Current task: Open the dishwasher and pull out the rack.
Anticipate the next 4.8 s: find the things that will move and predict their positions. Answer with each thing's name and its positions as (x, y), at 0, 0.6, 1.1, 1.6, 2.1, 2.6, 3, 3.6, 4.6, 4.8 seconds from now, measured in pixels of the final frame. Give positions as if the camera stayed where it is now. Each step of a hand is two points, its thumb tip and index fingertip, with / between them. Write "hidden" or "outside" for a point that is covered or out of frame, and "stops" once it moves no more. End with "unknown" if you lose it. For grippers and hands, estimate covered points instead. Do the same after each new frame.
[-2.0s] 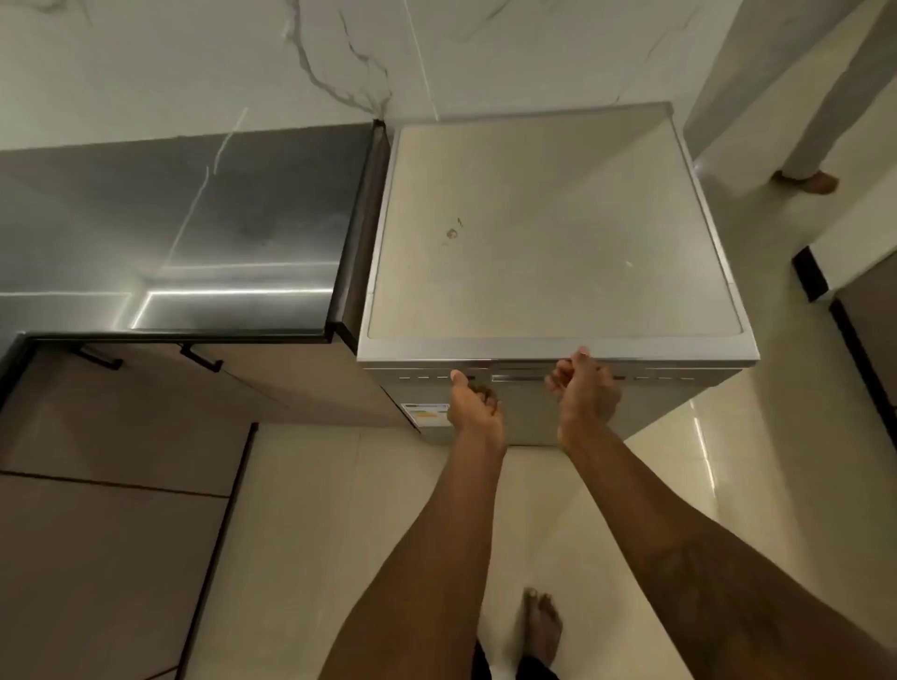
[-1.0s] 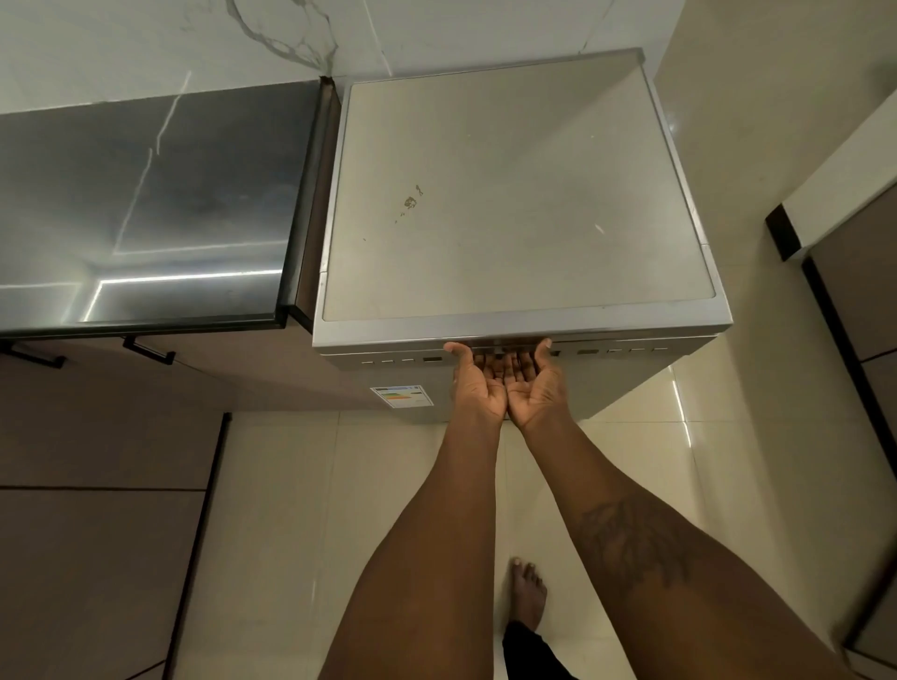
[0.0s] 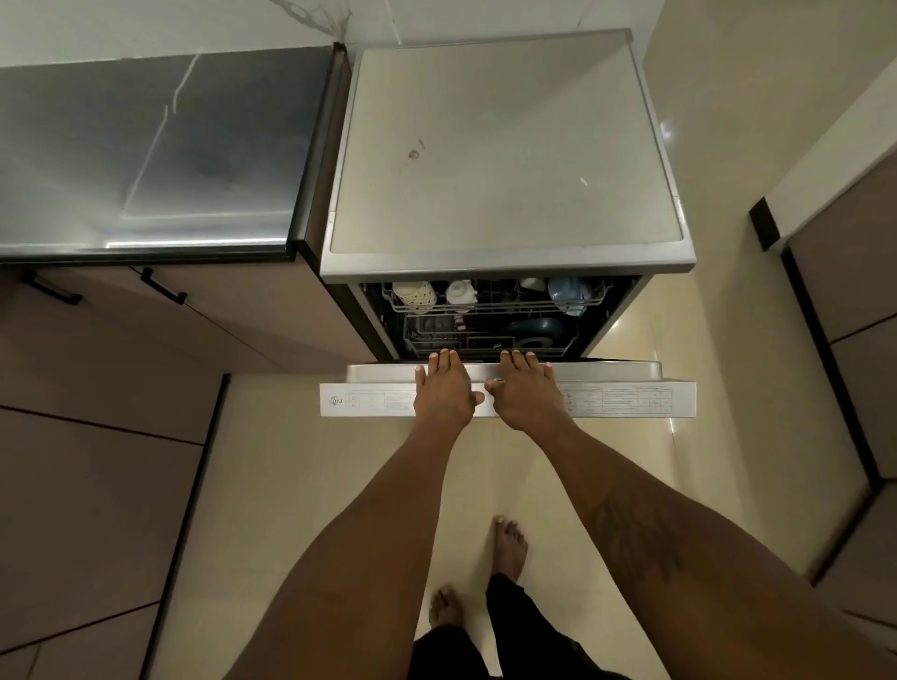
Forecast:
silver dishwasher door: (507, 388) (496, 470) (492, 471) stops
left hand: (479, 393)/(447, 351) (466, 542)/(457, 495) (468, 583)/(466, 551) (468, 590)/(467, 556) (468, 583)/(468, 551) (473, 581)/(471, 558) (478, 540)/(471, 530) (481, 460)/(475, 451) (485, 360)/(478, 330) (486, 363)/(480, 333)
right hand: (494, 382)/(508, 351) (498, 525)/(502, 502) (493, 572)/(497, 549) (497, 585)/(494, 553) (498, 580)/(495, 549) (489, 576)/(493, 556) (494, 549)/(495, 531) (493, 461)/(491, 450) (484, 363)/(491, 333) (490, 361)/(494, 332)

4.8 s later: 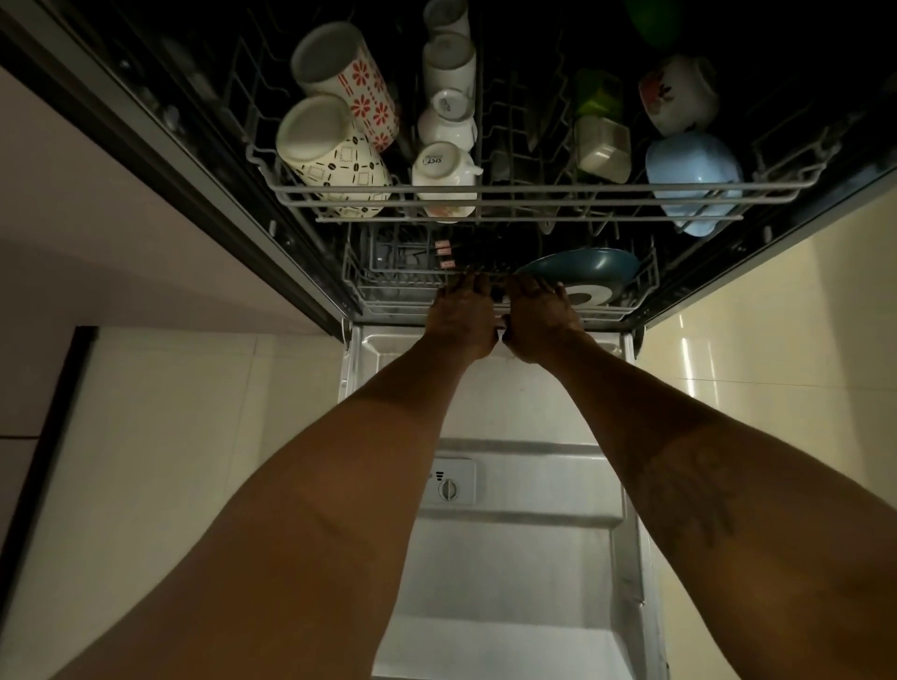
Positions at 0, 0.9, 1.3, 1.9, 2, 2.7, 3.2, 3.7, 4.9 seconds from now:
wire rack of plates and cutlery: (499, 273) (494, 332) (491, 368) (493, 424) (492, 433) (482, 526) stops
wire rack of cups and bowls: (526, 126) (526, 126) (526, 126) (526, 126) (526, 126) (526, 126) (533, 130) (529, 165) (535, 312)
left hand: (491, 331)/(483, 273) (478, 451)/(480, 457) (474, 546)/(485, 530) (459, 641)/(474, 618) (460, 650)/(475, 628) (478, 527)/(476, 518) (478, 224)/(471, 157) (445, 286)/(451, 280) (429, 539)/(440, 529)
right hand: (499, 327)/(509, 271) (519, 470)/(510, 457) (518, 553)/(507, 543) (528, 644)/(512, 625) (527, 657)/(513, 635) (502, 533)/(498, 521) (530, 238)/(528, 179) (543, 275)/(537, 253) (557, 567)/(530, 546)

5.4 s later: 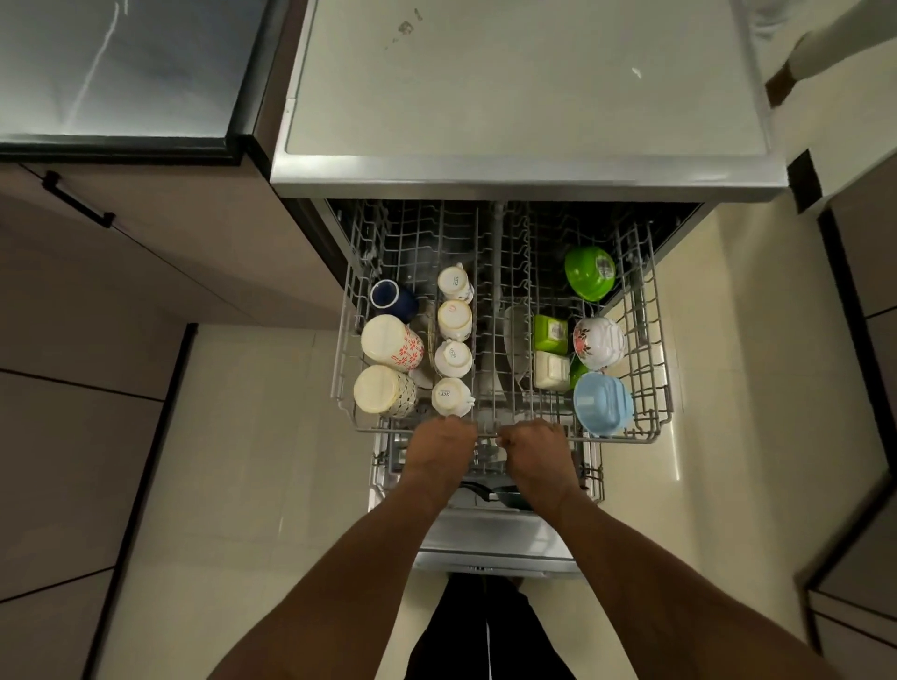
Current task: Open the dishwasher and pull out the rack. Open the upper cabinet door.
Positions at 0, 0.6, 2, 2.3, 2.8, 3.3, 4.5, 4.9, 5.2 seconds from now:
wire rack of cups and bowls: (500, 325) (500, 339) (325, 361) stops
left hand: (457, 441)/(457, 440) (438, 460)/(431, 450) outside outside outside unknown
right hand: (511, 445)/(502, 445) (479, 449)/(482, 450) outside outside outside unknown

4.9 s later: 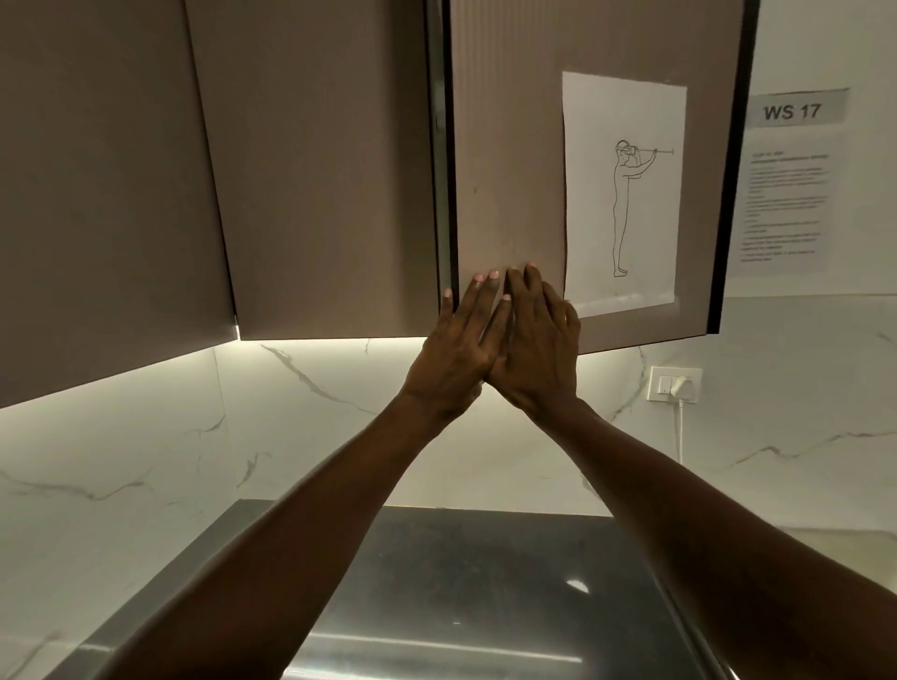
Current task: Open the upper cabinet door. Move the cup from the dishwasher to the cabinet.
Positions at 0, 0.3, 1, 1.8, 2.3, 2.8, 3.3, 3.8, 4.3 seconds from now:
brown cabinet door with taped drawing: (591, 171) (618, 156) (744, 132) (882, 82) outside outside (866, 291) stops
left hand: (481, 350)/(501, 296) (511, 364)/(535, 305) (695, 423)/(673, 292) outside outside outside outside outside outside
right hand: (471, 335)/(515, 278) (494, 346)/(542, 275) (674, 386)/(715, 283) outside outside outside outside outside outside

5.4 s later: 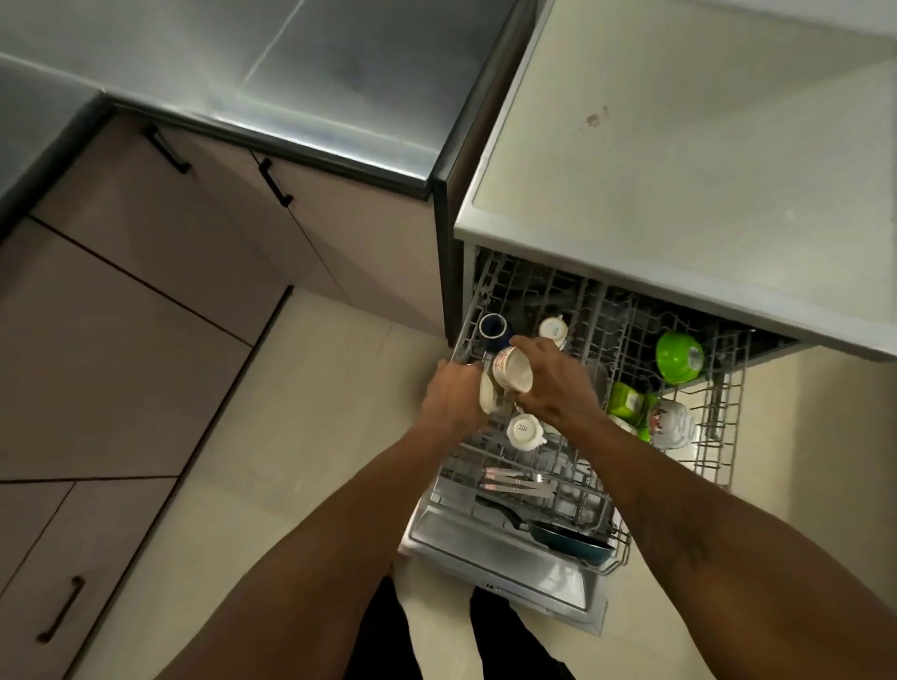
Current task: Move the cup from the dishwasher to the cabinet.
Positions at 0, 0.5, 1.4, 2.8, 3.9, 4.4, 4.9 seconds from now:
cream cup with black lattice pattern: (484, 391) (363, 312) outside hidden hidden hidden hidden
white cup with red flowers: (513, 369) (405, 326) outside hidden hidden hidden hidden
left hand: (486, 413)/(481, 383) (371, 337)/(373, 296) outside unknown
right hand: (515, 400)/(516, 341) (417, 366)/(422, 284) outside unknown

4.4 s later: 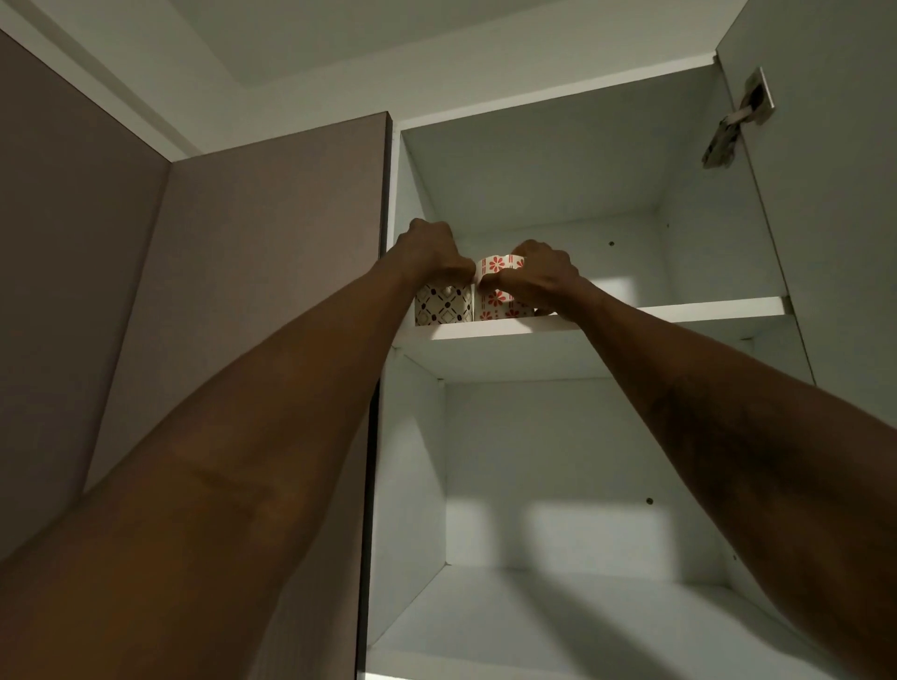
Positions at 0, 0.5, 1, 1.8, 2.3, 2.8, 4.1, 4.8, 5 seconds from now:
cream cup with black lattice pattern: (443, 300) (444, 301) (447, 296) (423, 298) (423, 298) hidden hidden hidden hidden
left hand: (470, 269)/(442, 261) (477, 274)/(433, 279) (449, 302)/(435, 258) (444, 483)/(426, 401) outside unknown
right hand: (472, 281)/(507, 275) (476, 289)/(519, 268) (481, 304)/(526, 267) (494, 471)/(527, 379) outside unknown

